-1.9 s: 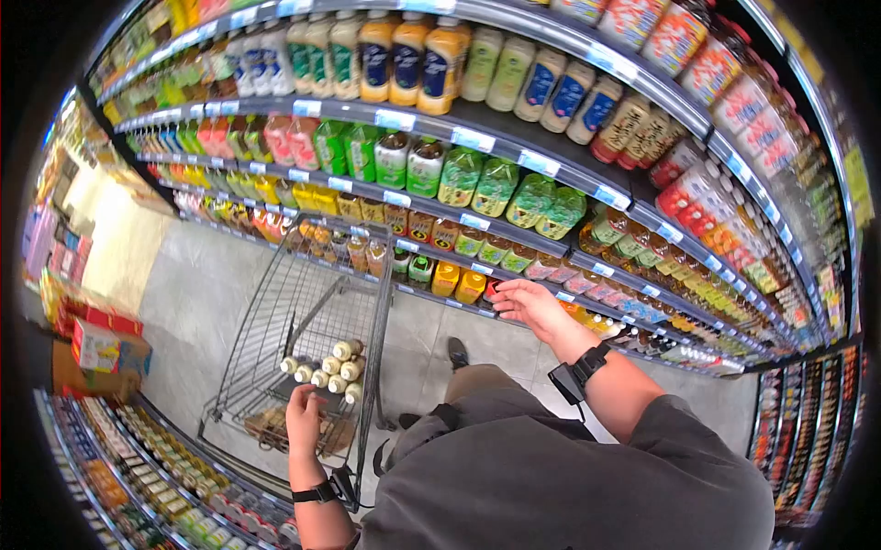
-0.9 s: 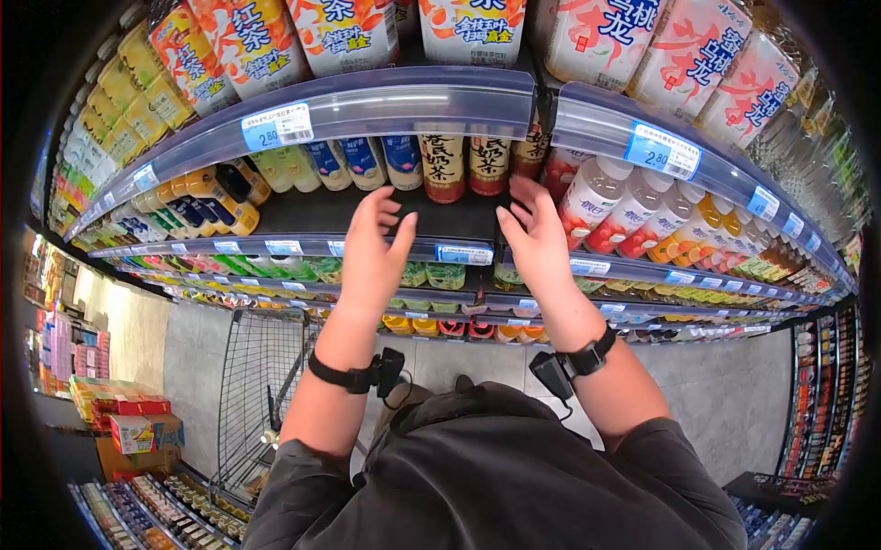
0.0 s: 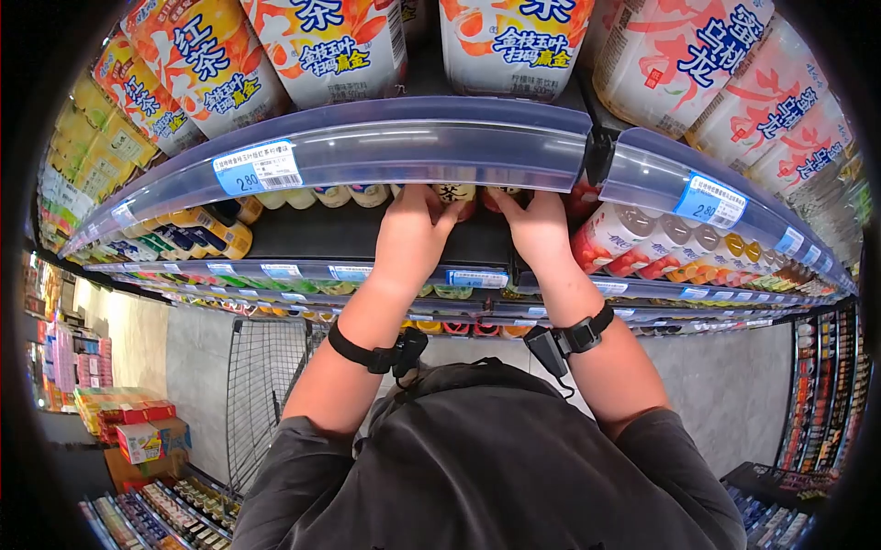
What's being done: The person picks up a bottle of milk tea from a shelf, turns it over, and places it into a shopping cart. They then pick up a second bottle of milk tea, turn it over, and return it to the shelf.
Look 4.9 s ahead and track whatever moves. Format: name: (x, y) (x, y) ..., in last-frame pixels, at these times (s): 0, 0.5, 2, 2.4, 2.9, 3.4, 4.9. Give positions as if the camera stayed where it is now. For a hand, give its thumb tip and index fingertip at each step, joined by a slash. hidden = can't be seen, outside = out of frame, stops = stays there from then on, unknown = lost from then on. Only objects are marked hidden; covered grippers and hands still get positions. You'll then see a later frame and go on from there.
cream and red milk tea bottle with black calligraphy: (456, 197) (458, 198) (462, 195) (462, 190) (458, 189) (447, 178) (447, 178)
left hand: (454, 204)/(431, 199) (459, 206)/(432, 197) (465, 201)/(440, 193) (463, 198)/(437, 182) (449, 230)/(436, 182) (268, 379)/(267, 366) outside
right hand: (490, 193)/(520, 157) (493, 195)/(524, 160) (494, 193)/(520, 161) (497, 192)/(519, 160) (496, 204)/(520, 169) (531, 276)/(521, 253) (269, 502)/(268, 501)

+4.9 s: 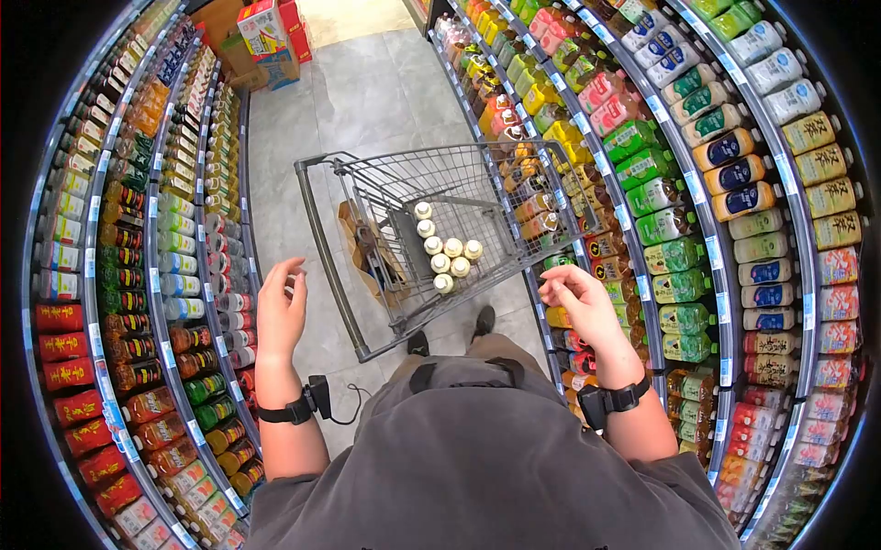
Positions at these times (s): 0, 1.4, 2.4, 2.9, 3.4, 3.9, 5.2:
blue-label milk tea bottle: (423, 212) (428, 204) (440, 190) (432, 230) (569, 274) (678, 326) (757, 300)
left hand: (300, 277)/(301, 261) (431, 210)/(414, 207) (412, 173)/(403, 159) (382, 188)/(375, 168) (566, 308)/(563, 283) (663, 354)/(668, 326) (750, 303)/(765, 291)
right hand: (553, 283)/(544, 278) (430, 215)/(426, 215) (470, 189)/(451, 206) (477, 274)/(446, 263) (572, 332)/(554, 312) (658, 366)/(653, 350) (746, 310)/(764, 295)

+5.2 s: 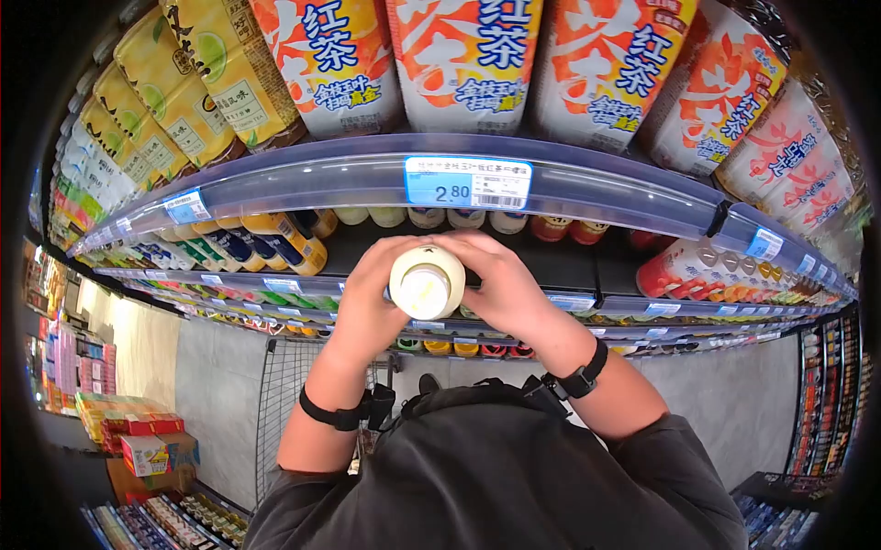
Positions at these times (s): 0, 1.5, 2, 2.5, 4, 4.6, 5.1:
blue-label milk tea bottle: (428, 280) (414, 226) (414, 226) (414, 226) (410, 229) (411, 230) (410, 238)
cream and red milk tea bottle with black calligraphy: (588, 231) (588, 231) (588, 231) (588, 231) hidden (587, 221) (601, 212)
left hand: (432, 290)/(421, 245) (378, 280)/(362, 242) (372, 293)/(359, 253) (377, 288)/(366, 251) (426, 275)/(405, 231) (422, 277)/(398, 232) (286, 444)/(284, 433)
right hand: (447, 297)/(433, 240) (562, 168)/(566, 141) (548, 136)/(552, 110) (551, 141)/(557, 115) (541, 175)/(547, 154) (583, 255)/(591, 227) (572, 328)/(567, 316)

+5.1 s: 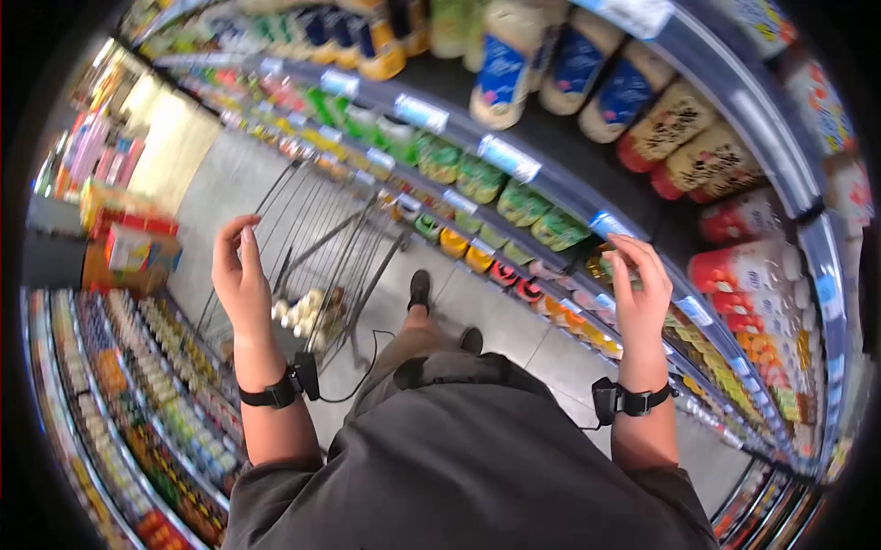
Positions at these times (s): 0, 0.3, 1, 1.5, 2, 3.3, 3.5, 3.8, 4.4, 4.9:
cream and red milk tea bottle with black calligraphy: hidden hidden (316, 297) (316, 297) (316, 297) (314, 290) (298, 295) (246, 321) (185, 393) (218, 355)
left hand: (251, 225)/(256, 213) (187, 333)/(190, 324) (161, 421)/(160, 415) (186, 381)/(185, 375) (251, 319)/(250, 314) (308, 297)/(308, 291) (278, 301)/(283, 292) (219, 337)/(222, 320) (163, 386)/(159, 364) (224, 384)/(224, 348)
right hand: (615, 258)/(618, 241) (524, 262)/(521, 244) (249, 318)/(238, 305) (237, 315)/(233, 301) (281, 268)/(289, 268) (311, 285)/(322, 288) (311, 271)/(327, 276) (265, 287)/(266, 304) (201, 405)/(213, 402) (236, 406)/(239, 374)

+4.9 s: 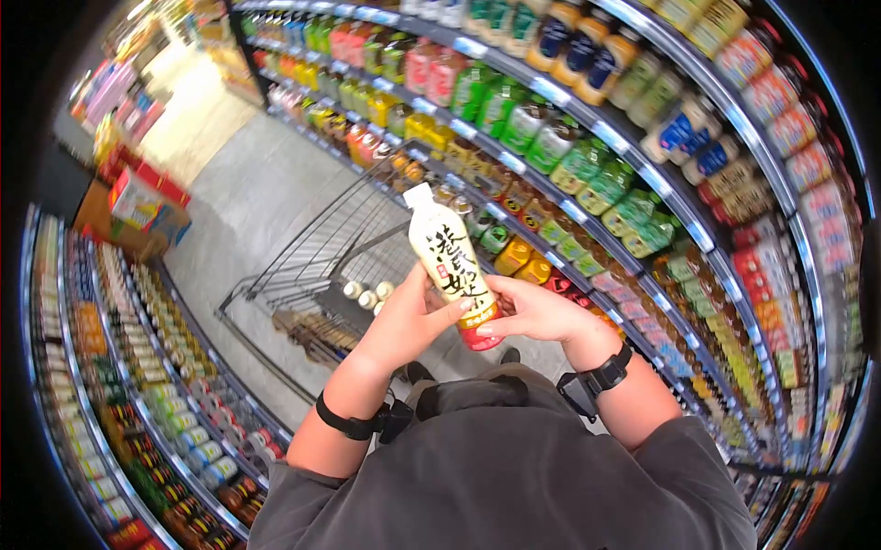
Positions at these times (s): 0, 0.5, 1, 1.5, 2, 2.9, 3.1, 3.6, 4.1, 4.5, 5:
cream and red milk tea bottle with black calligraphy: (453, 267) (659, 294) (724, 308) (734, 268) (730, 208) (723, 203) (724, 201) (733, 198) stops
left hand: (466, 300)/(458, 261) (654, 323)/(652, 291) (717, 336)/(716, 304) (722, 271)/(733, 248) (719, 214)/(723, 196) (715, 212)/(713, 192) (715, 211)/(714, 192) (701, 188)/(704, 174) (680, 223)/(675, 224) (656, 227)/(648, 227) (447, 240)/(446, 234)
right hand: (478, 329)/(460, 299) (654, 334)/(640, 319) (711, 343)/(711, 320) (727, 281)/(738, 254) (725, 224)/(735, 205) (716, 216)/(720, 205) (718, 214)/(722, 202) (737, 257)/(739, 248) (722, 330)/(719, 329) (709, 342)/(706, 341) (661, 302)/(656, 303)

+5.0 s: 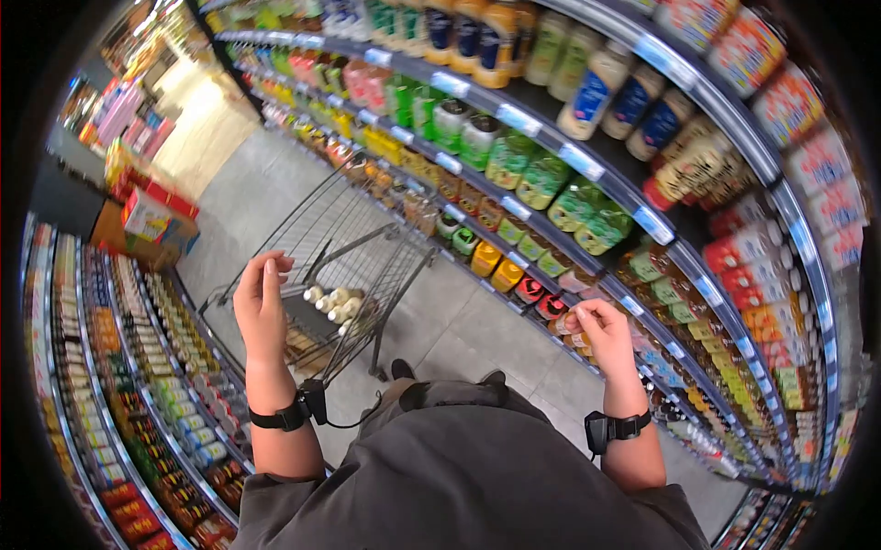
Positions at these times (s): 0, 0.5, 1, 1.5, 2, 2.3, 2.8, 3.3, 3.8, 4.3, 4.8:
cream and red milk tea bottle with black calligraphy: (340, 296) (340, 296) (340, 296) (340, 296) (340, 296) (345, 289) (337, 282) (294, 276) (217, 312) (242, 291) (448, 299)
left hand: (270, 262)/(281, 255) (191, 323)/(198, 317) (218, 330)/(220, 324) (280, 304)/(277, 299) (339, 294)/(332, 288) (345, 294)/(337, 288) (332, 283)/(328, 278) (279, 286)/(276, 271) (192, 315)/(190, 303) (227, 303)/(228, 267) (453, 341)/(454, 299)
right hand: (577, 311)/(572, 312) (373, 274)/(376, 276) (321, 265)/(325, 266) (321, 251)/(326, 257) (346, 286)/(352, 293) (342, 289)/(350, 299) (339, 279)/(342, 290) (309, 262)/(308, 269) (246, 305)/(250, 312) (274, 343)/(269, 326) (447, 369)/(445, 334)

